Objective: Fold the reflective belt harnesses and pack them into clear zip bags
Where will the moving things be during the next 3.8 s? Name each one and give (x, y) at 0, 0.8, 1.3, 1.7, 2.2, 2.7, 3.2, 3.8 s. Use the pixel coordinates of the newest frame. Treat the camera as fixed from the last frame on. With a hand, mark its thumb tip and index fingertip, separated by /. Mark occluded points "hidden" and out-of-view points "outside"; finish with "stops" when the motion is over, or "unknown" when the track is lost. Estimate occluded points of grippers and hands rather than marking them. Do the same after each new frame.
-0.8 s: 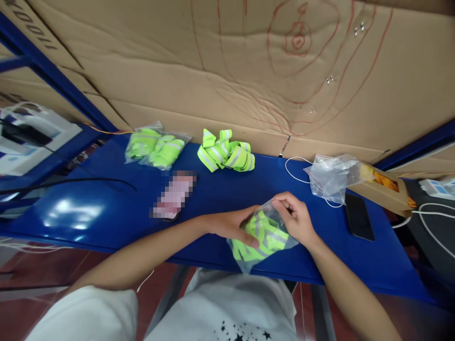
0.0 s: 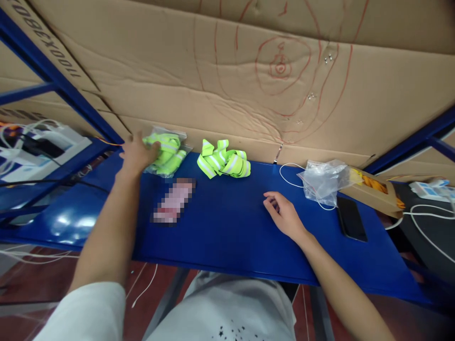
neon yellow reflective belt harness: (236, 165) (254, 174) (251, 200) (256, 213) (266, 194) (270, 203) (264, 204) (268, 202)
right hand: (265, 202)/(263, 196) (264, 204)/(268, 187) (252, 223)/(255, 196) (264, 200)/(258, 201) (273, 157)/(277, 163) (279, 166)/(292, 151) (259, 210)/(254, 196) (235, 268)/(245, 237)

